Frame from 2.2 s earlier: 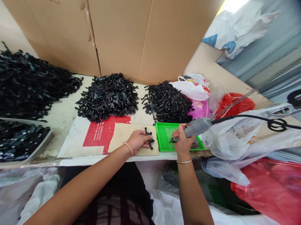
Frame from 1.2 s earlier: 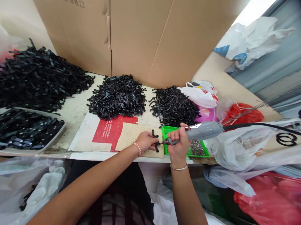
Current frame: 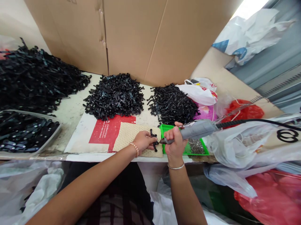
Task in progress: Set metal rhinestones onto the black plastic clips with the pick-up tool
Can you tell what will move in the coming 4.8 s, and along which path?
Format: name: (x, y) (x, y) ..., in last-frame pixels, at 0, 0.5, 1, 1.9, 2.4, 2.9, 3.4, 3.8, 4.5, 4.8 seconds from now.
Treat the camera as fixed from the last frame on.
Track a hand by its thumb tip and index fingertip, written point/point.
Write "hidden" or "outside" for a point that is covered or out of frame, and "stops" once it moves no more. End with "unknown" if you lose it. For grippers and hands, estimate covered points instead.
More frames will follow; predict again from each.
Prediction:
grey electric screwdriver: (191, 132) (189, 132) (184, 128) (204, 136) (201, 135) (201, 134) (200, 134) (201, 134) (213, 133) (189, 124)
right hand: (175, 127)/(176, 125) (173, 127)/(174, 126) (168, 127)/(168, 127) (189, 131)/(190, 129) (187, 131)/(188, 129) (187, 130)/(188, 129) (186, 130)/(187, 128) (186, 130)/(187, 129) (196, 126)/(195, 121) (175, 119)/(176, 118)

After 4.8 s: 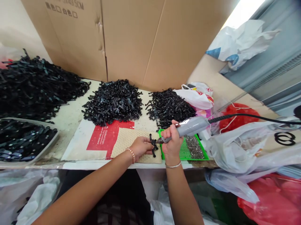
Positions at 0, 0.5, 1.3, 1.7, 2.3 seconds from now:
grey electric screwdriver: (186, 129) (185, 130) (183, 131) (184, 132) (180, 129)
right hand: (172, 125)/(173, 123) (170, 126)/(171, 124) (167, 128)/(169, 126) (169, 128)/(170, 127) (164, 129)/(165, 129)

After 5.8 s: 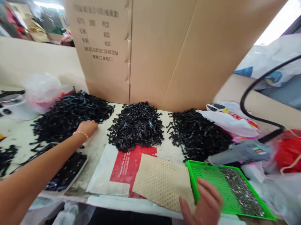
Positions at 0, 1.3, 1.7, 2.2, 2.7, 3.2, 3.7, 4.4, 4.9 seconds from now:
black plastic clip: hidden (108, 175) (136, 197) (142, 194) (121, 175) (115, 186) (114, 185) (136, 200) (132, 195)
black plastic clip arm: hidden (163, 158) (141, 186) (145, 187) hidden hidden hidden hidden hidden
small black plastic clip piece: hidden hidden hidden hidden hidden (134, 146) (143, 142) (140, 187) (138, 179)
left hand: (95, 127)/(96, 131) (110, 164)/(115, 162) (140, 195)/(141, 190) (144, 195)/(146, 195) (121, 175)/(123, 183) (116, 180)/(119, 187) (112, 179)/(116, 186) (134, 200)/(139, 204) (128, 193)/(136, 193)
right hand: (182, 181)/(193, 170) (160, 167)/(159, 153) (150, 194)/(142, 186) (151, 202)/(146, 200) (146, 167)/(142, 158) (133, 148)/(135, 146) (139, 143)/(143, 140) (144, 185)/(142, 181) (139, 189)/(139, 171)

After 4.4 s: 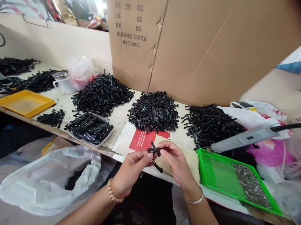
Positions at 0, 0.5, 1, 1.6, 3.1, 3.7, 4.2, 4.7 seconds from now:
black plastic clip: (154, 157) (151, 154) (152, 158) (154, 165) (152, 159) (150, 152) (157, 156) (172, 152)
small black plastic clip piece: (158, 151) (155, 147) (158, 145) (157, 149) (156, 147) hidden hidden hidden
left hand: (155, 155)/(157, 160) (150, 150)/(155, 153) (153, 155)/(155, 160) (156, 161)/(158, 167) (154, 156)/(151, 156) (151, 153)/(149, 153) (163, 158)/(159, 158) (181, 154)/(175, 154)
right hand: (161, 150)/(160, 148) (156, 152)/(156, 142) (159, 148)/(160, 139) (157, 151)/(153, 143) (156, 150)/(157, 143) (154, 159)/(155, 155) (162, 159)/(161, 157) (174, 157)/(173, 154)

